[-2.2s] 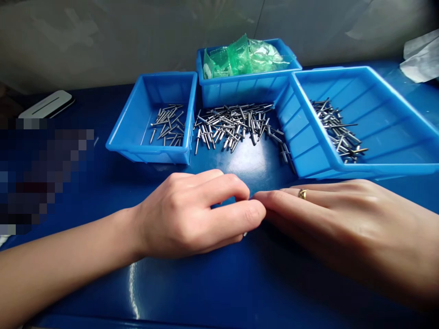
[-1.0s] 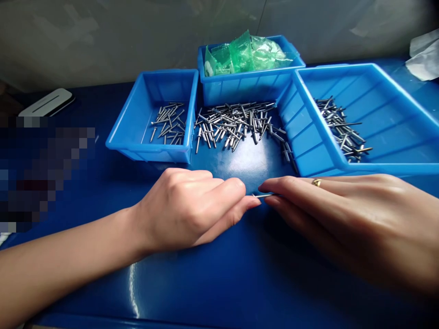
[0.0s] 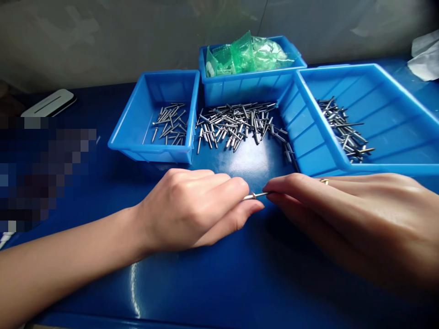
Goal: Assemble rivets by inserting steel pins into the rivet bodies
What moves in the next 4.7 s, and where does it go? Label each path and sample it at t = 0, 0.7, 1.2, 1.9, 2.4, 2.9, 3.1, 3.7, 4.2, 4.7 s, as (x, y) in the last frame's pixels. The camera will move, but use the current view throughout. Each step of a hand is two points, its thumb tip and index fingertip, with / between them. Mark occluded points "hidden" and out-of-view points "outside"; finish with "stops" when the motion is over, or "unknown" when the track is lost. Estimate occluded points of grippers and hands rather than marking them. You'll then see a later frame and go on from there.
silver blind rivet with steel pin: (257, 196) (263, 227) (263, 214) (256, 196) (259, 196) (260, 195) (257, 198) (260, 198) (259, 212) (257, 229)
left hand: (257, 194)/(233, 205) (253, 207)/(259, 216) (254, 197)/(239, 212) (234, 188)/(226, 208) (248, 189)/(225, 207) (247, 190)/(226, 206) (245, 191)/(224, 211) (248, 189)/(223, 213) (261, 205)/(257, 205) (251, 201)/(245, 217)
right hand: (286, 195)/(284, 221) (289, 205)/(281, 227) (270, 211)/(281, 236) (273, 196)/(277, 217) (277, 201)/(278, 221) (280, 200)/(281, 226) (281, 198)/(282, 225) (272, 202)/(274, 222) (282, 207)/(282, 236) (268, 205)/(273, 220)

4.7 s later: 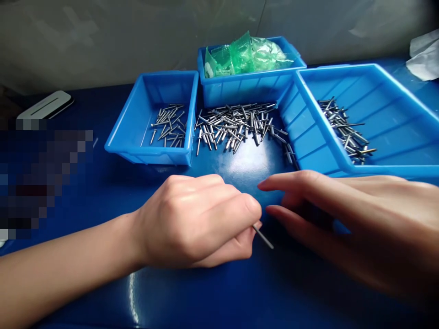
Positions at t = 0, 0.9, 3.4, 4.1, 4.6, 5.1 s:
silver blind rivet with steel pin: (259, 234) (267, 205) (268, 210) (262, 193) (257, 207) (263, 197)
left hand: (252, 205)/(246, 221) (255, 200)/(252, 210) (265, 206)/(250, 213) (246, 199)/(229, 209) (263, 199)/(241, 210) (241, 187)/(228, 210)

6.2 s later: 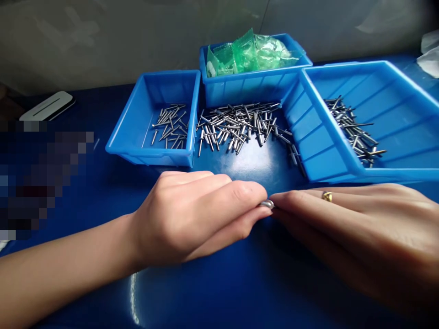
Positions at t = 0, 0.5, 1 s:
silver blind rivet with steel pin: (268, 205) (272, 199) (268, 193)
left hand: (261, 196)/(257, 202) (241, 197)/(259, 197) (247, 187)/(247, 200)
right hand: (297, 209)/(294, 242) (295, 203)/(291, 232) (301, 202)/(299, 224)

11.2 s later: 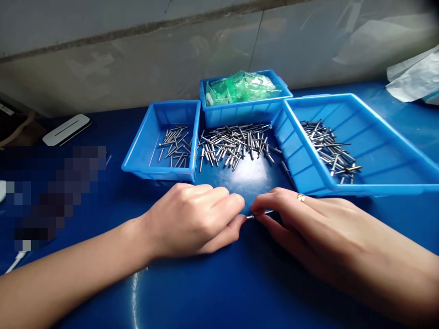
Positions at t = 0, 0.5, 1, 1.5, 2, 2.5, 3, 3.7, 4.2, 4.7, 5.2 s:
left hand: (238, 204)/(227, 216) (238, 204)/(228, 218) (238, 201)/(229, 218) (243, 208)/(227, 223) (250, 215)/(241, 218) (243, 214)/(234, 225) (237, 208)/(221, 229) (244, 203)/(222, 222) (248, 213)/(226, 224) (247, 228)/(255, 236) (240, 212)/(229, 225)
right hand: (273, 212)/(259, 231) (268, 207)/(256, 223) (279, 216)/(264, 224) (279, 215)/(262, 229) (256, 235)/(254, 224) (266, 224)/(260, 237) (274, 214)/(277, 236) (278, 211)/(275, 239) (260, 232)/(263, 231) (268, 226)/(268, 250) (263, 221)/(268, 244)

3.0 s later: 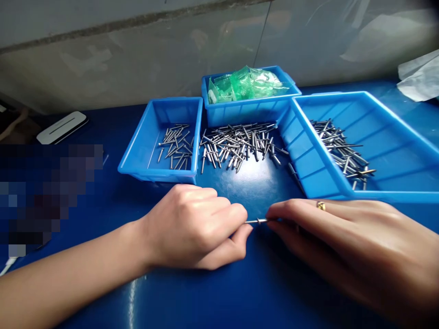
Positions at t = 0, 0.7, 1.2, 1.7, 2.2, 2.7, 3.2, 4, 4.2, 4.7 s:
silver blind rivet with steel pin: (257, 221) (259, 218) (259, 220) (260, 221) (261, 222) (254, 216) (260, 218) (262, 224) (263, 225) (264, 228)
left hand: (242, 213)/(224, 234) (250, 209)/(224, 227) (254, 219)/(229, 229) (252, 235)/(261, 244) (245, 218)/(233, 230) (241, 209)/(223, 227) (253, 216)/(224, 233) (260, 238)/(269, 239) (262, 245)/(266, 245) (254, 225)/(231, 232)
right hand: (282, 221)/(283, 243) (286, 218)/(282, 246) (265, 238)/(267, 236) (275, 233)/(274, 258) (270, 228)/(274, 252) (291, 218)/(287, 249) (285, 224)/(279, 234) (260, 255)/(264, 236) (257, 251)/(257, 235) (280, 233)/(291, 263)

